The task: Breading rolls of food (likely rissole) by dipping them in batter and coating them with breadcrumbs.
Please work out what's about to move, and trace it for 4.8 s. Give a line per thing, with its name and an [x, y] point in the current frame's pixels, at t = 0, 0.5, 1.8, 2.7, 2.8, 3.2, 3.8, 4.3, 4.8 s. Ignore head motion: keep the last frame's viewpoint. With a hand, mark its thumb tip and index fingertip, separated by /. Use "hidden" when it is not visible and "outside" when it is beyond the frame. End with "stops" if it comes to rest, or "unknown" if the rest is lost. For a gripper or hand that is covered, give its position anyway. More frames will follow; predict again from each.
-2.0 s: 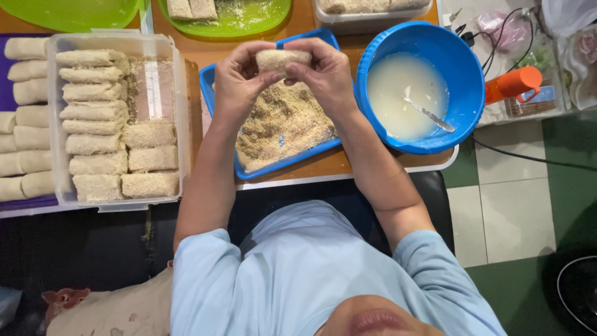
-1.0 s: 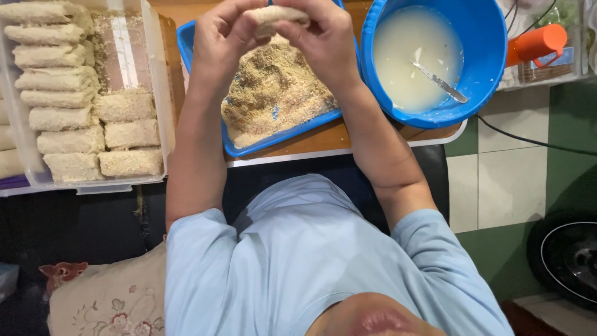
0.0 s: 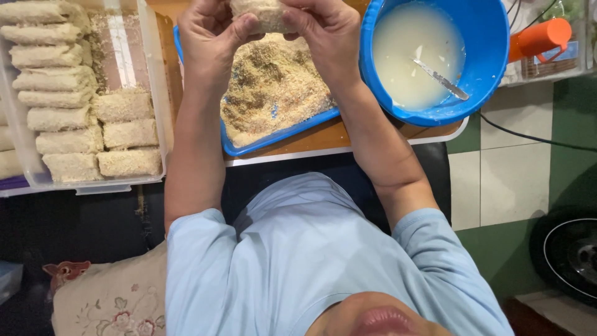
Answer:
breadcrumb-coated roll: [260, 13] [264, 12] [268, 14] [279, 15] [278, 14] [277, 17] [279, 17] [271, 12] [262, 18]
left hand: [251, 17]/outside [249, 17]/outside [242, 12]/outside [267, 36]/[262, 4] [260, 31]/[259, 1] [255, 29]/[256, 5] [251, 24]/outside [235, 9]/[237, 6] [230, 7]/[233, 13]
right hand: [289, 15]/[285, 0] [285, 19]/outside [285, 18]/[285, 1] [294, 8]/[288, 5] [297, 9]/[287, 5] [295, 7]/[286, 7] [295, 8]/[286, 5] [281, 22]/[282, 2] [267, 28]/[268, 6]

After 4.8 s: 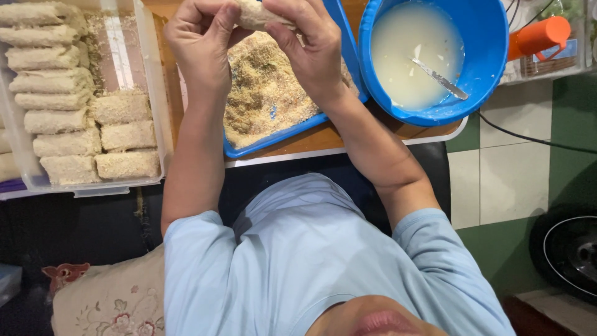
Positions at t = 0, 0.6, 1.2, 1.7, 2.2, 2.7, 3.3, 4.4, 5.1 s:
breadcrumb-coated roll: [262, 15] [271, 13] [264, 15] [261, 17] [261, 16] [265, 21] [267, 20] [261, 15] outside
left hand: [229, 4]/[232, 10] [223, 4]/outside [242, 15]/outside [238, 16]/outside [239, 16]/outside [245, 21]/[240, 3] [252, 24]/[245, 7] [259, 30]/outside [224, 2]/outside
right hand: [267, 25]/[268, 3] [292, 7]/outside [292, 4]/[281, 1] [286, 14]/[279, 5] outside [290, 7]/[276, 17] [291, 11]/[272, 16] [272, 19]/outside [277, 12]/[281, 1]

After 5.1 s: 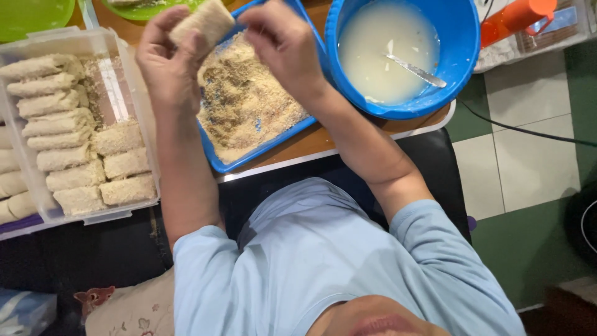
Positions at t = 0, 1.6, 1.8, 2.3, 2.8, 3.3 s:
left hand: [199, 29]/[188, 13] outside outside outside unknown
right hand: [246, 31]/[248, 20] [239, 88]/[232, 78] [240, 86]/[234, 76] [240, 87]/[236, 81] [246, 77]/[236, 69] [245, 59]/[228, 49]

